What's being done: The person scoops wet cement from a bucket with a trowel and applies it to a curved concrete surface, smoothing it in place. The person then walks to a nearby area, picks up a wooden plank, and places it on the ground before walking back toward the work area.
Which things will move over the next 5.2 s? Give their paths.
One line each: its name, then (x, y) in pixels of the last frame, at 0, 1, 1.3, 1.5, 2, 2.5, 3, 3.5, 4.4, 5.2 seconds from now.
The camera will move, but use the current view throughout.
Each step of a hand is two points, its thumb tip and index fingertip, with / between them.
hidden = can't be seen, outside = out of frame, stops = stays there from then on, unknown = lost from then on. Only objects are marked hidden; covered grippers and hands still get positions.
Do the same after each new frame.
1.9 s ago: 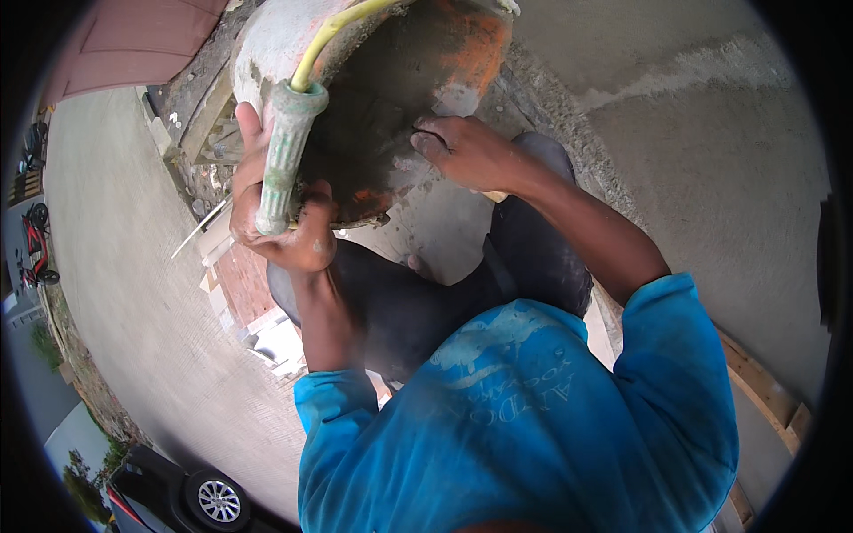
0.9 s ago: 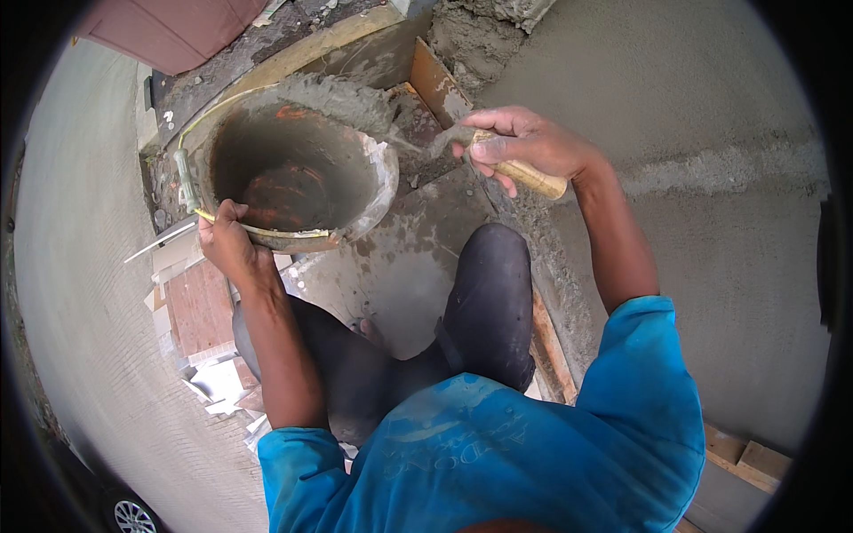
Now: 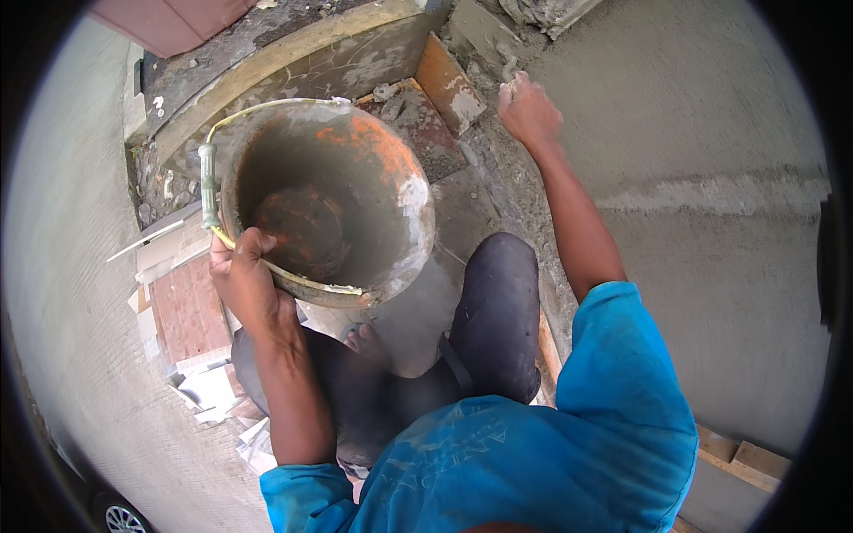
cement-stained orange bucket: (328, 203) (323, 189) (329, 195) (336, 196) (331, 197) (333, 194) (331, 186) (331, 186) (269, 215) (270, 226)
wooden-handled trowel: (501, 56) (482, 63) (497, 51) (466, 61) (490, 36) (533, 27) (539, 109) (546, 154) (441, 163) (427, 150)
left hand: (262, 237)/(244, 207) (273, 220)/(260, 197) (274, 222)/(260, 196) (279, 225)/(265, 195) (277, 222)/(264, 197) (274, 217)/(260, 191) (270, 210)/(256, 181) (267, 212)/(256, 193) (216, 271)/(192, 257) (214, 294)/(181, 288)
right hand: (504, 90)/(521, 75) (486, 81)/(500, 70) (491, 82)/(507, 62) (475, 86)/(488, 66) (490, 53)/(504, 40) (525, 60)/(543, 47) (502, 163)/(521, 141) (543, 196)/(552, 181) (444, 188)/(455, 177) (435, 165)/(442, 160)

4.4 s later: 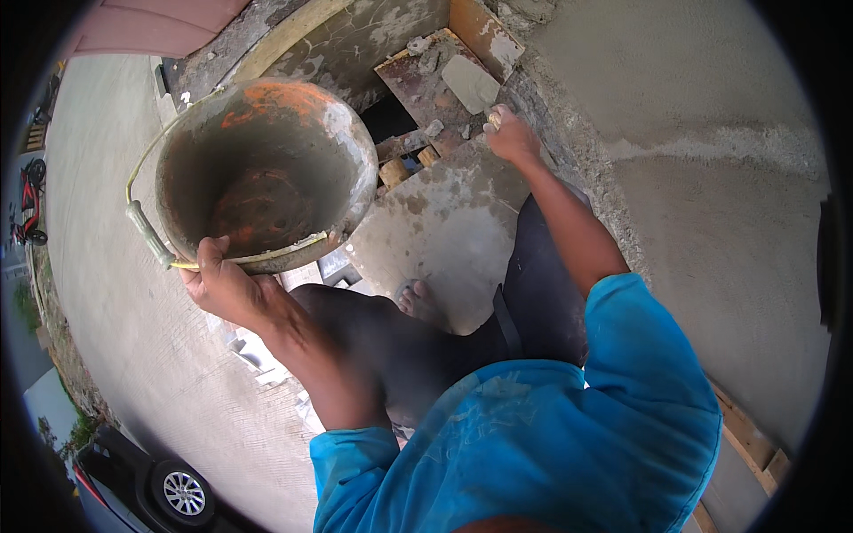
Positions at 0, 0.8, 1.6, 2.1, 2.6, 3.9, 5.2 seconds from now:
cement-stained orange bucket: (267, 176) (279, 186) (283, 168) (290, 162) (291, 168) (295, 176) (304, 174)
wooden-handled trowel: (480, 99) (468, 89) (479, 52) (578, 75) (574, 59) (443, 96) (493, 127)
left hand: (217, 238)/(196, 229) (218, 261)/(196, 259) (237, 238)/(219, 226) (230, 216)/(215, 204) (235, 222)/(218, 216) (233, 218)/(214, 219) (231, 225)/(211, 221)
right hand: (487, 125)/(500, 112) (480, 103)/(488, 97) (505, 73)/(520, 57) (634, 79)/(626, 88) (600, 106)/(608, 85) (443, 114)/(456, 110) (454, 133)/(469, 139)

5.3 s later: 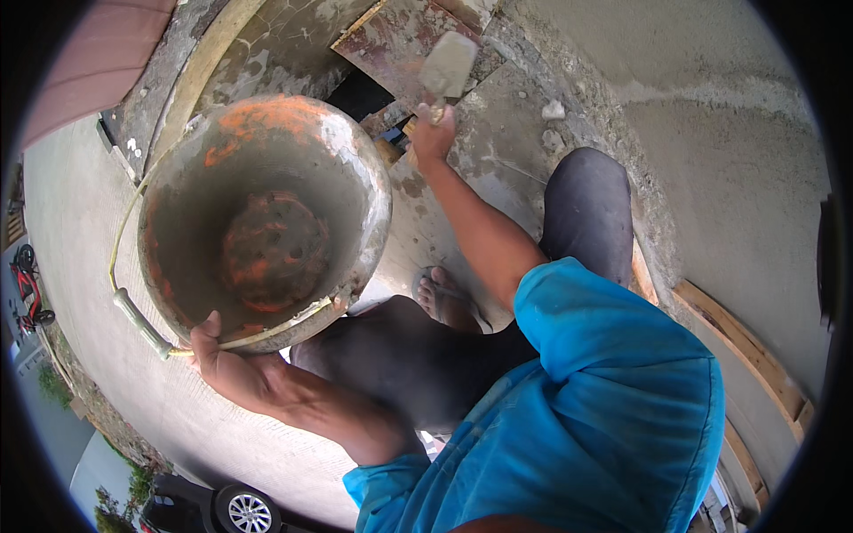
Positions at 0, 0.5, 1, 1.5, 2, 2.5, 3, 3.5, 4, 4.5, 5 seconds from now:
cement-stained orange bucket: (264, 221) (263, 231) (263, 219) (258, 208) (258, 212) (260, 189) (249, 198) (257, 184) (264, 167) (263, 180) (262, 191)
wooden-handled trowel: (443, 83) (434, 71) (489, 89) (501, 37) (523, 72) (631, 70) (651, 175) (669, 195) (682, 218) (653, 211) (652, 192)
left hand: (206, 316)/(192, 305) (201, 324)/(196, 314) (205, 313)/(190, 293) (201, 298)/(190, 276) (199, 292)/(193, 265) (192, 272)/(190, 255) (187, 267)/(187, 257) (191, 258)/(190, 243) (190, 233)/(189, 221) (201, 248)/(186, 226) (208, 251)/(191, 242)
right hand: (420, 106)/(439, 104) (408, 87)/(430, 84) (453, 92)/(471, 105) (498, 57)/(484, 62) (519, 93)/(508, 102) (601, 133)/(610, 113) (651, 209)/(661, 187) (665, 230)/(677, 210) (663, 263)/(678, 249) (642, 244)/(658, 229) (641, 221)/(656, 204)

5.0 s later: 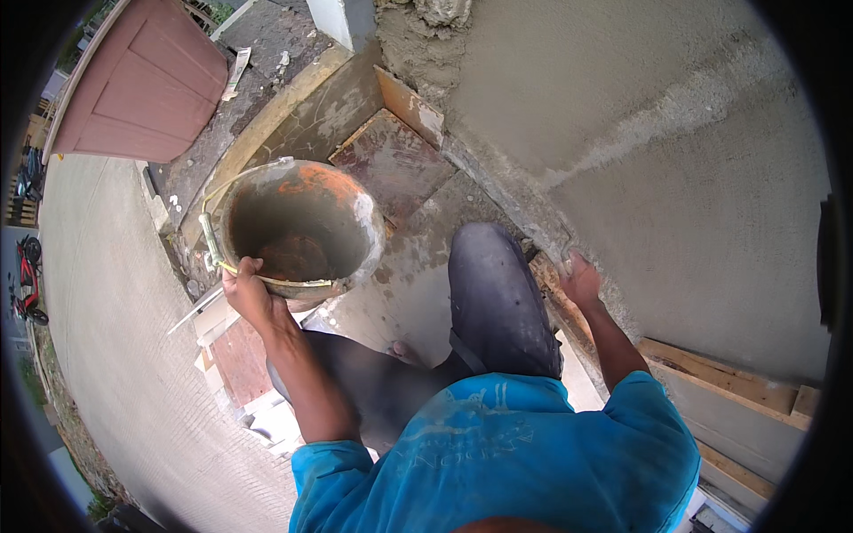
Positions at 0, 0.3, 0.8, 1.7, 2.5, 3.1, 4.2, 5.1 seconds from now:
cement-stained orange bucket: (301, 231) (301, 229) (304, 233) (292, 212) (336, 191) (366, 175) (346, 183) (352, 192)
wooden-handled trowel: (562, 243) (456, 150) (420, 45) (378, 162) (362, 208) (383, 163) (395, 138) (346, 213)
left hand: (254, 261)/(244, 251) (261, 260)/(250, 245) (264, 261)/(252, 246) (258, 252)/(245, 240) (296, 248)/(286, 221) (335, 231)/(333, 204) (303, 231)/(289, 206) (288, 240)/(276, 220)
right hand: (559, 266)/(569, 251) (469, 167)/(479, 147) (417, 63)/(432, 67) (432, 205)/(429, 172) (406, 225)/(380, 206) (411, 201)/(411, 179) (424, 184)/(415, 157) (367, 216)/(373, 211)

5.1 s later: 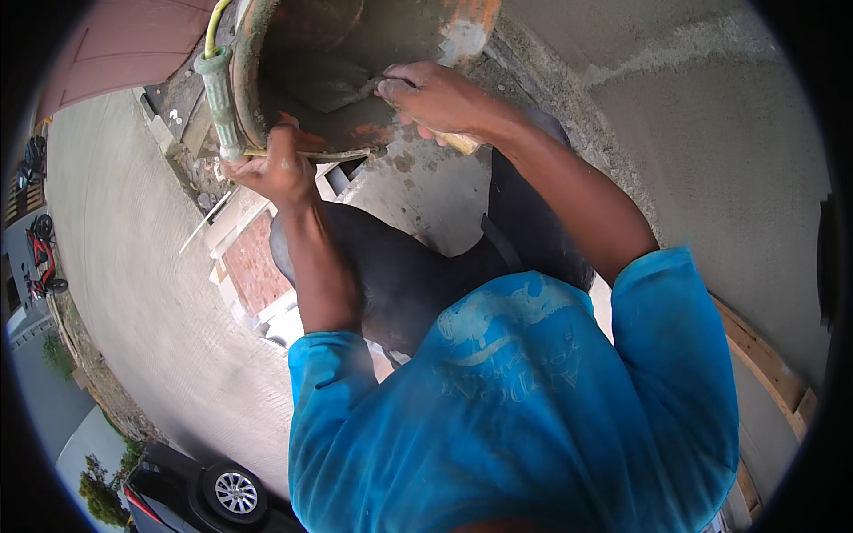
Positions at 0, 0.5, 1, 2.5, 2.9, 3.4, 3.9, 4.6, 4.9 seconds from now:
cement-stained orange bucket: (363, 67) (284, 132) (307, 289) (331, 304) (326, 311) (308, 325) (316, 322) (331, 309) (328, 314)
wooden-handled trowel: (357, 93) (321, 73) outside outside outside outside outside outside outside
left hand: (284, 128)/(269, 107) (256, 174)/(246, 168) (284, 356)/(270, 344) (285, 390)/(273, 375) (280, 394)/(271, 379) (270, 404)/(261, 384) (273, 402)/(265, 382) (282, 388)/(272, 368) (282, 394)/(270, 372)
right hand: (382, 94)/(391, 90) (380, 90)/(393, 54) outside (534, 10)/(549, 7) (547, 11)/(566, 10) outside outside outside outside

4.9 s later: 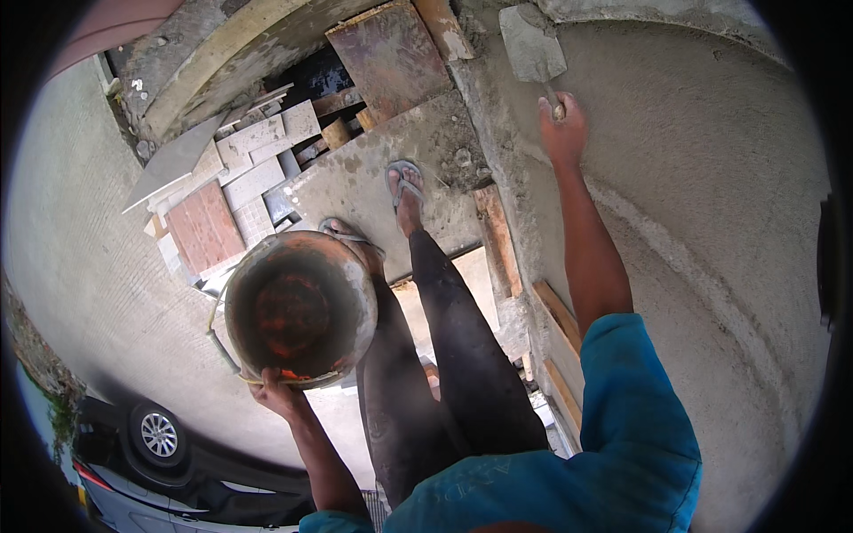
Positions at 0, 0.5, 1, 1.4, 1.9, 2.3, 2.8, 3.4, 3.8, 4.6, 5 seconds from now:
cement-stained orange bucket: (300, 309) (293, 315) (294, 315) (301, 315) (299, 314) (299, 320) (293, 329) (298, 324) (301, 318) (300, 320) (297, 325)
wooden-handled trowel: (540, 64) (437, 119) (486, 43) (463, 1) (495, 17) (508, 34) (571, 74) (491, 91) (497, 83) (527, 76) (520, 88)
left hand: (275, 371)/(259, 354) (271, 376)/(255, 358) (273, 378)/(256, 360) (278, 377)/(262, 360) (279, 378)/(260, 359) (279, 385)/(262, 367) stops
right hand: (540, 103)/(555, 95) (490, 121)/(480, 124) (487, 90)/(506, 80) (439, 22)/(464, 19) (477, 37)/(500, 33) (495, 59)/(514, 58) (538, 105)/(560, 101) (499, 102)/(495, 111) (502, 95)/(500, 102) (529, 102)/(534, 102) (518, 128)/(539, 121)

